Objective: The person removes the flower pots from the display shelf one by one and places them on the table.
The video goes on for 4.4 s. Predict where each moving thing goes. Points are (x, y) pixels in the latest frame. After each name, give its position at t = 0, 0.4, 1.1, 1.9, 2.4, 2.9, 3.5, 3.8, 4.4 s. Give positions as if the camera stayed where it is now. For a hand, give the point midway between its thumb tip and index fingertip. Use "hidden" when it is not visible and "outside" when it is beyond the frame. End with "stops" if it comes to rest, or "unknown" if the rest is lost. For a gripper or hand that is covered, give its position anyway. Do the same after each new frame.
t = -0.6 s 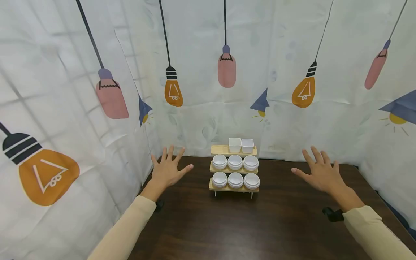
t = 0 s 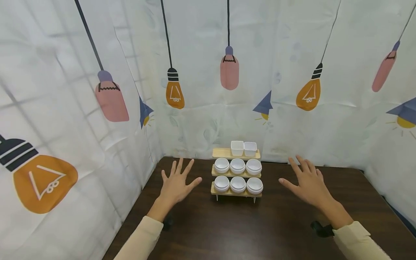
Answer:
left hand: (190, 170) (193, 168) (198, 166) (205, 169) stops
right hand: (281, 169) (272, 167) (260, 159) (253, 149) (251, 147) (246, 146) stops

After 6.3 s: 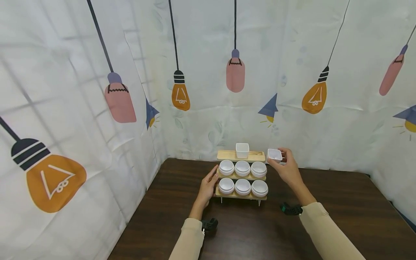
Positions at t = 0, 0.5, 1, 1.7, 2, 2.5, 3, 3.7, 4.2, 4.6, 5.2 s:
small white square flower pot: (275, 155) (281, 162) (284, 168) (284, 170) (283, 170) (283, 171) stops
right hand: (269, 154) (275, 160) (279, 167) (279, 170) (279, 170) (279, 171) (277, 172) stops

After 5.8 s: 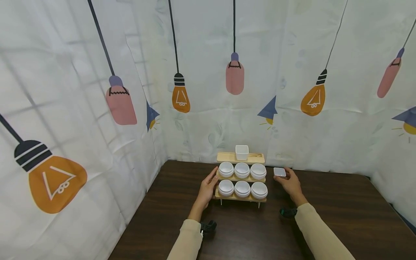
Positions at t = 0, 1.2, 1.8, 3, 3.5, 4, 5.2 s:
right hand: (276, 173) (280, 167) (268, 159) (244, 149) (239, 149) (237, 150) (236, 151)

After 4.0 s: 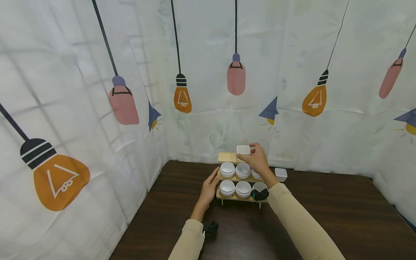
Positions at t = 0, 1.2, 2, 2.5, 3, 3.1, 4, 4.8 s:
small white square flower pot: (243, 152) (244, 151) (246, 151) (247, 149) (250, 148) (250, 148) (257, 148) (264, 152)
right hand: (238, 151) (237, 151) (239, 151) (240, 150) (243, 148) (244, 148) (250, 148) (258, 152)

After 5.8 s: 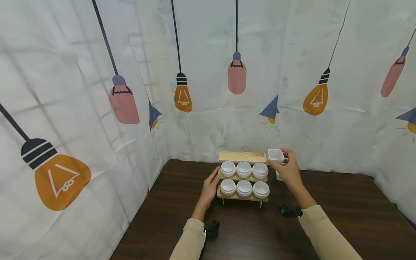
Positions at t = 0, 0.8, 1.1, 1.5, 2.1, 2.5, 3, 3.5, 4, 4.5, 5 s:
small white square flower pot: (276, 156) (285, 164) (287, 168) (290, 171) (295, 177) (298, 178) (300, 179) (298, 177) (297, 176) stops
right hand: (270, 156) (279, 163) (282, 166) (285, 170) (291, 176) (294, 179) (296, 180) (296, 178) (294, 176) stops

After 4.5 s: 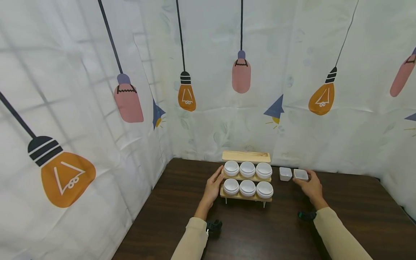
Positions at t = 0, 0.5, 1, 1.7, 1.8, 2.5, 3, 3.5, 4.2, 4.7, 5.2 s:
right hand: (297, 176) (297, 175) (297, 175) (298, 176) (299, 176) (304, 182) (297, 180) (271, 170) (260, 169) stops

